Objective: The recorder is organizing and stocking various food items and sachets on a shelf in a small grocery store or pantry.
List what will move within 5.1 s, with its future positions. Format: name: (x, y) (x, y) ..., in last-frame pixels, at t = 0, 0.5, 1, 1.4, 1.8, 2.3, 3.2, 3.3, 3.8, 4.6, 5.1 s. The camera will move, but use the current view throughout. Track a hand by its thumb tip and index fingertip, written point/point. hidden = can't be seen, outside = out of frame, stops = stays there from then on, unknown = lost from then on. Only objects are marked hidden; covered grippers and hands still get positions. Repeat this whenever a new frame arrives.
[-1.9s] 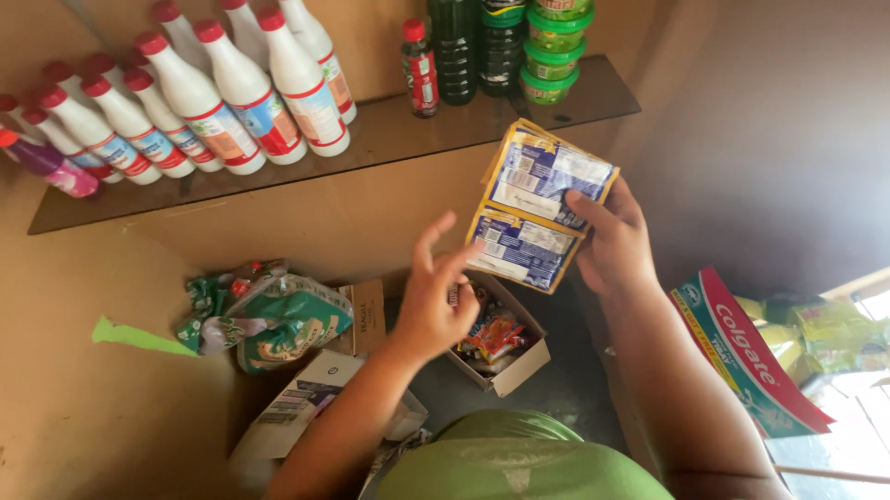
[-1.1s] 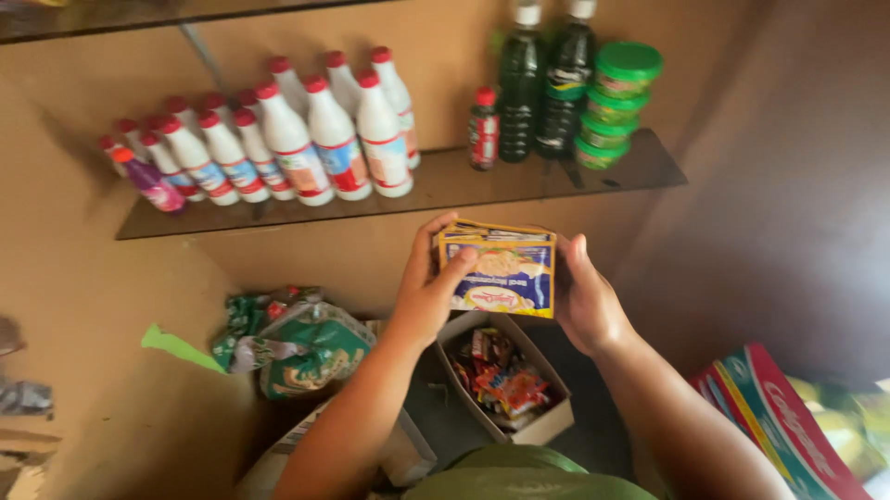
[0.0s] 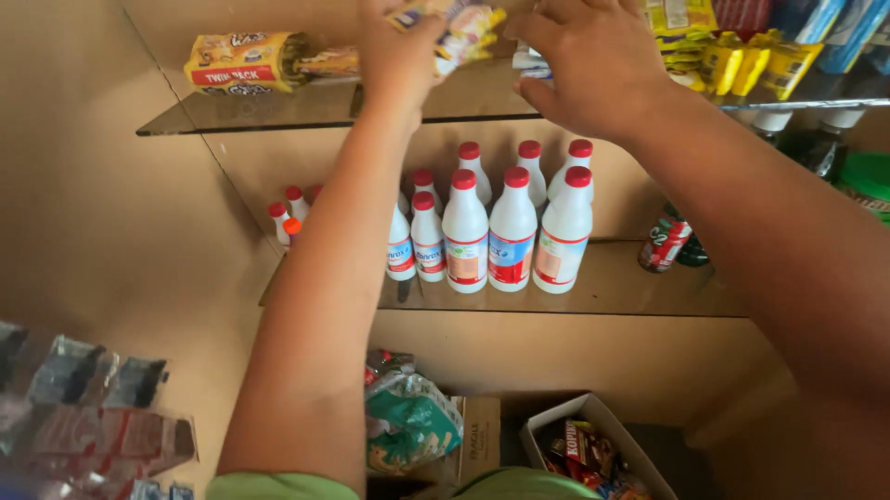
blue and yellow mayonnaise sachet strip: (448, 28) (480, 45) (490, 44) stops
maroon and yellow sachet strip: (331, 64) (331, 64) (331, 64) (357, 74) (394, 76) (631, 338) (874, 496) outside outside outside outside
left hand: (440, 17)/(411, 2) (462, 35)/(448, 13) (362, 26)/(356, 26) (354, 98)/(364, 63) (378, 101)/(382, 72) (545, 301)/(541, 284) (677, 401)/(662, 374) (717, 427)/(683, 380) (782, 443)/(757, 371) (800, 446)/(801, 435) (767, 466)/(764, 445)
right hand: (522, 83)/(515, 35) (522, 85)/(511, 27) (504, 85)/(472, 24) (454, 139)/(422, 90) (502, 236)/(487, 209) (579, 350)/(575, 322) (853, 452)/(792, 430) (881, 459)/(813, 433) outside/(889, 461) (860, 496)/(862, 402) (842, 469)/outside

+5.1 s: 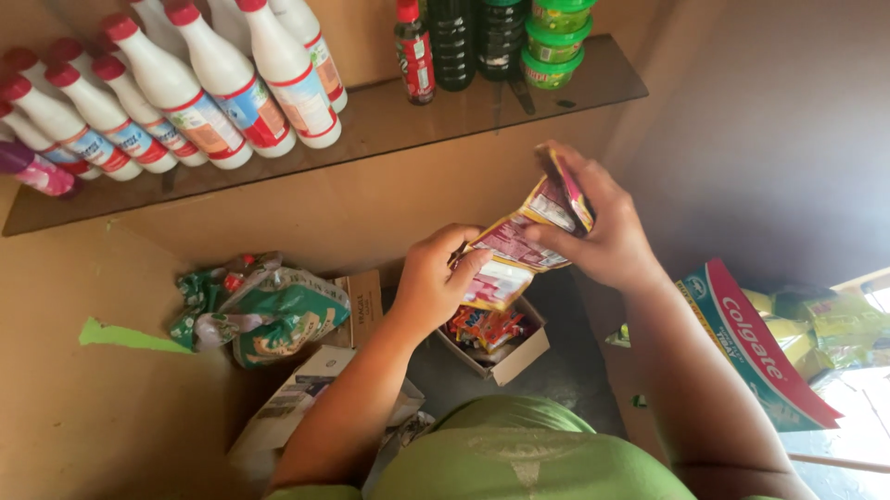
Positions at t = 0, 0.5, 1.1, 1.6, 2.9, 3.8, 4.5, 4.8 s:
maroon and yellow sachet strip: (523, 236) (525, 252) (532, 228) (492, 211) outside outside outside hidden
yellow Cheez Whiz sachet strip: outside outside outside outside outside outside outside (182, 100)
left hand: (489, 254)/(488, 238) (515, 236)/(502, 221) (532, 260)/(506, 196) (461, 246)/(449, 208) outside outside outside (145, 129)/(108, 64)
right hand: (528, 235)/(552, 150) (531, 277)/(510, 220) (552, 208)/(525, 192) (512, 206)/(507, 180) outside outside outside (230, 146)/(242, 25)

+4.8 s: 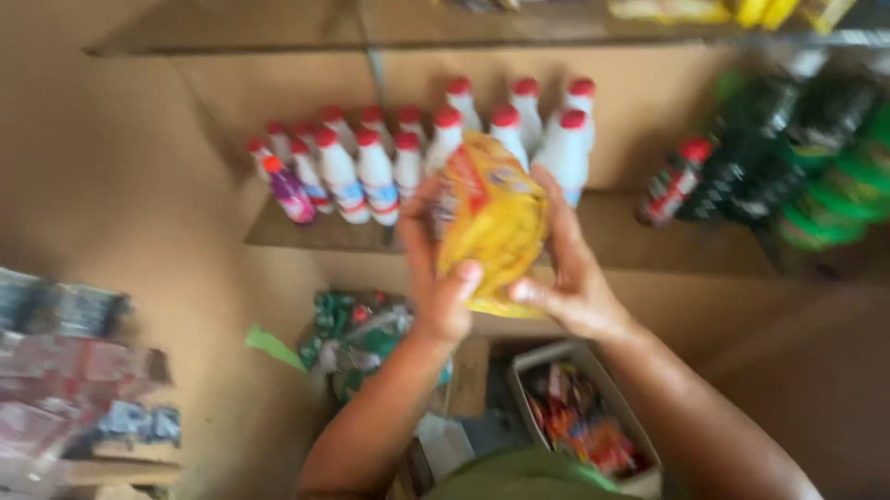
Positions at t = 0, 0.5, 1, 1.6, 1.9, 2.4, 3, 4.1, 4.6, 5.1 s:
yellow Cheez Whiz sachet strip: (487, 222) (751, 362) (791, 381) (699, 382) (719, 379) (756, 406) (792, 397) (859, 393) (887, 402) (805, 373)
left hand: (472, 258)/(435, 177) (725, 399)/(693, 306) (701, 404)/(663, 356) (656, 346)/(659, 323) (699, 341)/(695, 307) (736, 376)/(734, 332) (753, 359)/(746, 332) (741, 411)/(728, 403) (723, 386)/(706, 372) (699, 380)/(694, 368)
right hand: (515, 273)/(554, 165) (729, 406)/(744, 288) (833, 398)/(788, 340) (722, 379)/(714, 332) (700, 387)/(692, 361) (797, 393)/(770, 376) (840, 374)/(859, 369) outside outside outside

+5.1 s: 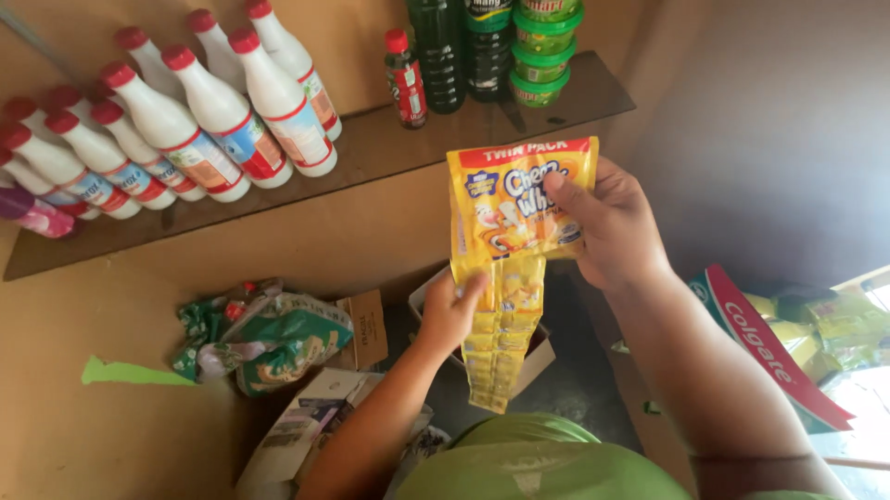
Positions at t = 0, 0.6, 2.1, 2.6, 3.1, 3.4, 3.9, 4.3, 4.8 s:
yellow Cheez Whiz sachet strip: (517, 236) (507, 257) (507, 248) (518, 259) (553, 211) (548, 216) (541, 230) (528, 232) (520, 250)
left hand: (485, 272)/(487, 264) (463, 241)/(471, 204) (447, 226)/(457, 215) (504, 246)/(464, 192) (486, 289)/(484, 279) (475, 259)/(486, 251) (472, 241)/(480, 247) (475, 232)/(488, 206) (507, 243)/(492, 211)
right hand: (554, 178)/(544, 166) (527, 216)/(537, 168) (543, 221)/(532, 207) (544, 225)/(532, 203) (608, 166)/(587, 151) (590, 177)/(572, 162) (603, 183)/(582, 171) (573, 199)/(549, 185) (556, 201)/(538, 187)

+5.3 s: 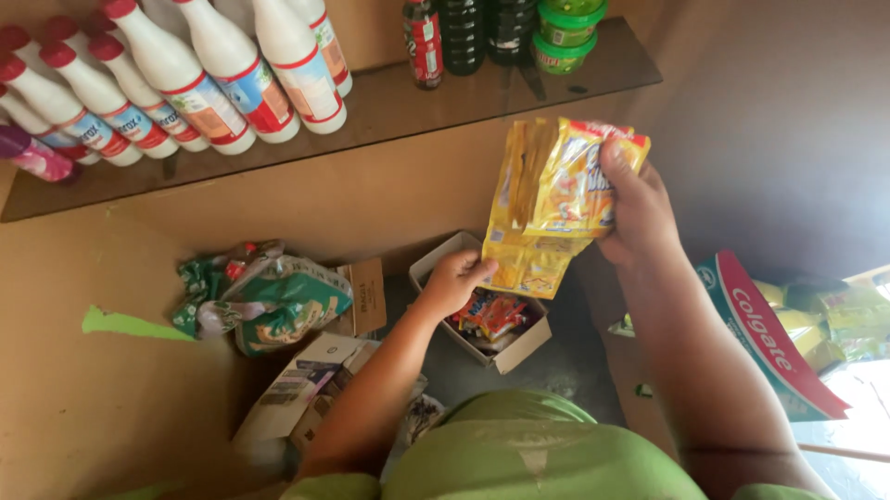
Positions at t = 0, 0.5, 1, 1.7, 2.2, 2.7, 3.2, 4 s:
yellow Cheez Whiz sachet strip: (563, 194) (530, 210) (516, 222) (548, 202) (527, 220) (477, 236) (331, 156) outside
left hand: (496, 270)/(500, 269) (466, 204)/(474, 200) (491, 207)/(478, 170) (468, 240)/(477, 241) (457, 196)/(486, 179) (466, 240)/(415, 206) (291, 160)/(254, 99) outside
right hand: (615, 147)/(586, 141) (574, 171)/(553, 167) (548, 175)/(533, 162) (601, 160)/(562, 152) (561, 179)/(540, 170) (486, 203)/(495, 171) (385, 129)/(369, 69) outside

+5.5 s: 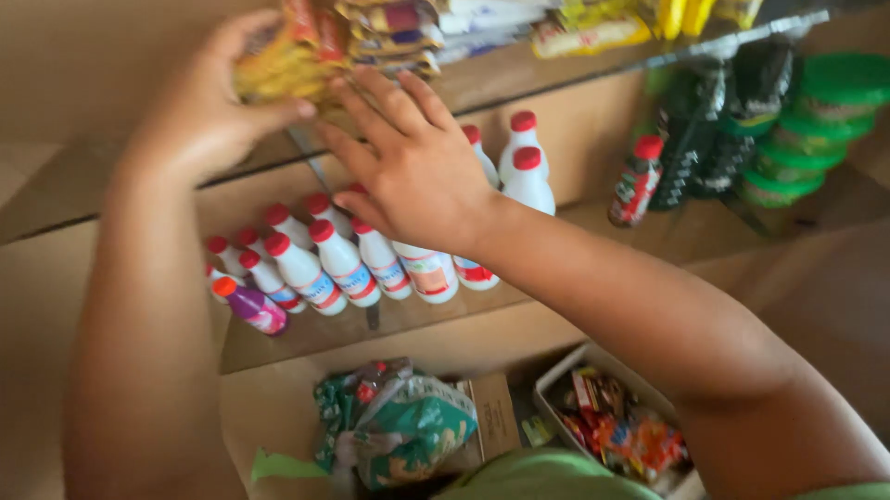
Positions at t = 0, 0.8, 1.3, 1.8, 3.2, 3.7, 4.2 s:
open cardboard box of candy packets: (619, 424) (619, 424) (619, 424) (619, 424) (600, 379) (607, 391) (606, 395)
orange Maxx candy bag: (645, 444) (645, 444) (645, 444) (645, 444) (645, 444) (630, 376) (621, 378)
left hand: (309, 109)/(271, 12) (661, 335)/(668, 271) (698, 395)/(686, 356) (631, 476)/(616, 462) (622, 470)/(624, 464) (629, 444)/(603, 446) (608, 439)/(604, 439)
right hand: (344, 201)/(329, 123) (659, 309)/(671, 264) (728, 379)/(714, 357) (688, 434)/(680, 432) (650, 466)/(638, 450) (654, 483)/(644, 472) (680, 440)/(678, 431)

